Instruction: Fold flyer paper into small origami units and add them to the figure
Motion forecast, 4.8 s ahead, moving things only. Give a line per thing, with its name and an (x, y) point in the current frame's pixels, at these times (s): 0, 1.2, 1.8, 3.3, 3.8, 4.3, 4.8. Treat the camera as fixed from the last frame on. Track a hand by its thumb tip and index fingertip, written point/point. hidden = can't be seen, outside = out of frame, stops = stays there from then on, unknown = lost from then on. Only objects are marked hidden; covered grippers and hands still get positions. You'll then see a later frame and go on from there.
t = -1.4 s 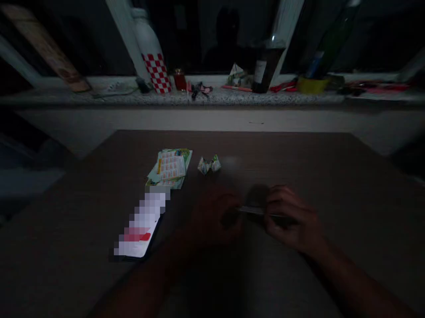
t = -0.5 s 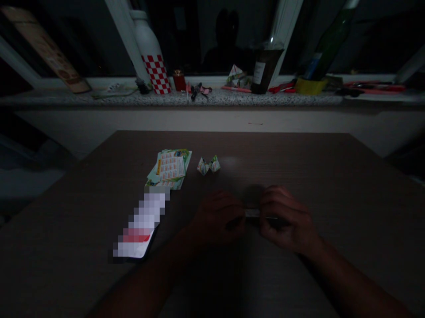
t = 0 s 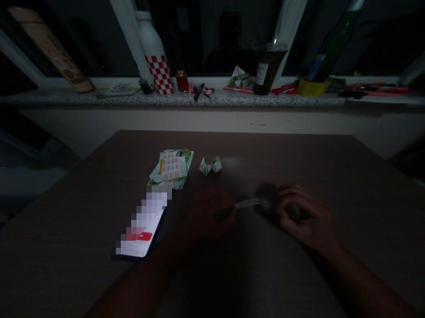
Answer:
printed flyer sheet being folded: (247, 204) (255, 209) (249, 218) (263, 215) (257, 223) (260, 225) (257, 231)
left hand: (234, 211)/(235, 210) (252, 229)/(253, 209) (244, 207)/(242, 210) (241, 203)/(247, 202) (247, 211)/(247, 206) (254, 227)/(250, 226) (256, 227)/(255, 222)
right hand: (278, 210)/(280, 213) (262, 212)/(259, 210) (267, 210)/(268, 220) (266, 217)/(261, 203) (260, 238)/(256, 217) (262, 230)/(270, 234) (252, 235)/(262, 240)

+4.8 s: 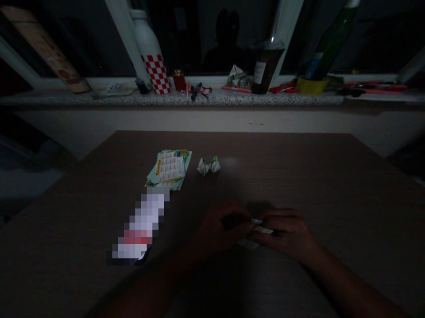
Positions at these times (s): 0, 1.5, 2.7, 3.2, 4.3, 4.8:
printed flyer sheet being folded: (256, 231) (253, 219) (251, 226) (251, 227) (246, 220) (245, 219)
left hand: (254, 228)/(253, 222) (248, 217)/(245, 217) (247, 217)/(246, 219) (248, 218)/(246, 221) (241, 210)/(239, 213) (240, 206)/(238, 211)
right hand: (250, 235)/(261, 241) (257, 230)/(259, 205) (258, 219)/(257, 216) (258, 220)/(256, 216) (260, 219)/(256, 214) (257, 216)/(254, 214)

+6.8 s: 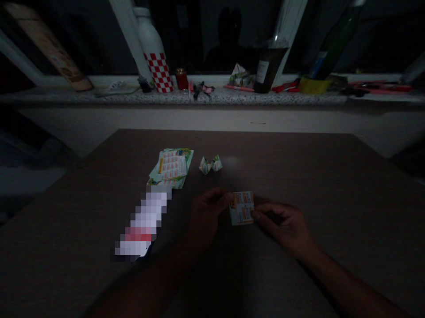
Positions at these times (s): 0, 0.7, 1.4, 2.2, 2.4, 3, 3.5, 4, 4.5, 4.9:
printed flyer sheet being folded: (242, 208) (241, 205) (252, 214) (253, 219) (253, 219) (250, 219) (251, 212) (256, 218) (259, 220) (261, 221)
left hand: (232, 195)/(231, 197) (230, 194)/(228, 195) (244, 211)/(244, 214) (247, 226)/(251, 227) (248, 225)/(251, 227) (242, 219)/(244, 222) (237, 212)/(238, 209) (251, 224)/(252, 223) (256, 231)/(257, 230) (253, 231)/(265, 232)
right hand: (253, 213)/(250, 216) (252, 216)/(250, 219) (265, 215)/(261, 215) (258, 230)/(250, 229) (258, 231)/(251, 230) (258, 229)/(253, 227) (268, 219)/(264, 219) (265, 226)/(263, 226) (261, 231)/(262, 236) (265, 227)/(267, 233)

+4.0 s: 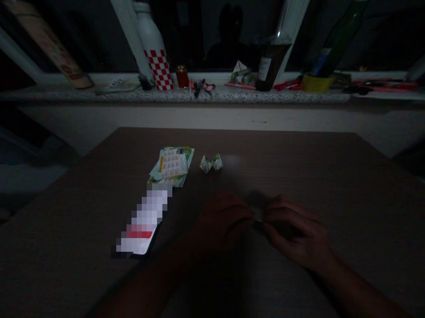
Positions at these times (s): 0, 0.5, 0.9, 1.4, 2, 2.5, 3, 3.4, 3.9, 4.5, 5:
printed flyer sheet being folded: (257, 216) (260, 219) (262, 220) (260, 217) (250, 208) (252, 212) (253, 207) (252, 205) (251, 212) stops
left hand: (252, 223)/(254, 222) (257, 230)/(258, 229) (255, 230)/(266, 230) (248, 224)/(258, 223) (237, 201)/(237, 202) (248, 228)/(251, 197) (252, 222)/(249, 197) (233, 203)/(234, 176) (235, 219)/(247, 216) (236, 231)/(250, 228) (237, 222)/(242, 223)
right hand: (267, 225)/(264, 225) (263, 229)/(264, 235) (266, 226)/(268, 232) (269, 219)/(270, 224) (263, 212)/(260, 206) (261, 208)/(261, 216) (256, 219)/(253, 210) (260, 206)/(255, 198) (261, 206)/(253, 199) (253, 219)/(245, 215) (255, 225)/(243, 214)

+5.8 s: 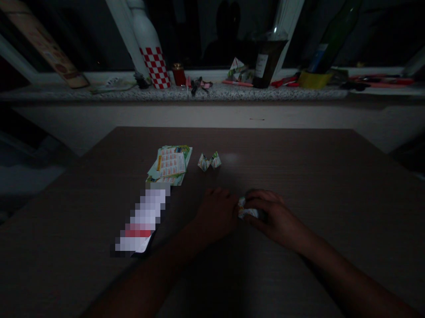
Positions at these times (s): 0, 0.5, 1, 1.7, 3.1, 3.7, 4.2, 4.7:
left hand: (238, 207)/(236, 206) (240, 207)/(237, 207) (239, 208)/(236, 207) (240, 207)/(236, 207) (240, 216)/(234, 207) (222, 207)/(229, 205) (240, 211)/(240, 212) (246, 216)/(246, 217)
right hand: (247, 217)/(243, 210) (248, 217)/(242, 209) (250, 219)/(240, 208) (243, 210)/(241, 211) (246, 220)/(238, 209) (251, 224)/(240, 209) (252, 215)/(245, 214) (258, 221)/(253, 221)

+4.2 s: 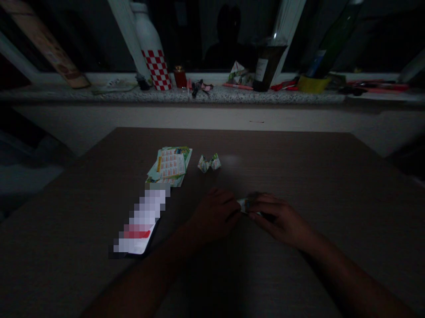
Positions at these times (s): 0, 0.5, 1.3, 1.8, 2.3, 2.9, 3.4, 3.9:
printed flyer sheet being folded: (244, 206) (249, 214) (252, 219) (249, 211) (252, 210) (246, 214) (247, 221) (245, 208)
left hand: (239, 213)/(239, 214) (246, 218)/(245, 219) (248, 222)/(248, 222) (231, 209)/(232, 213) (249, 214)/(246, 198) (248, 210)/(246, 203) (248, 214)/(246, 206) (250, 210)/(251, 208)
right hand: (252, 217)/(244, 215) (257, 222)/(253, 223) (258, 230)/(256, 229) (266, 221)/(262, 224) (269, 210)/(269, 210) (264, 210)/(260, 205) (259, 229)/(253, 218) (261, 218)/(258, 220)

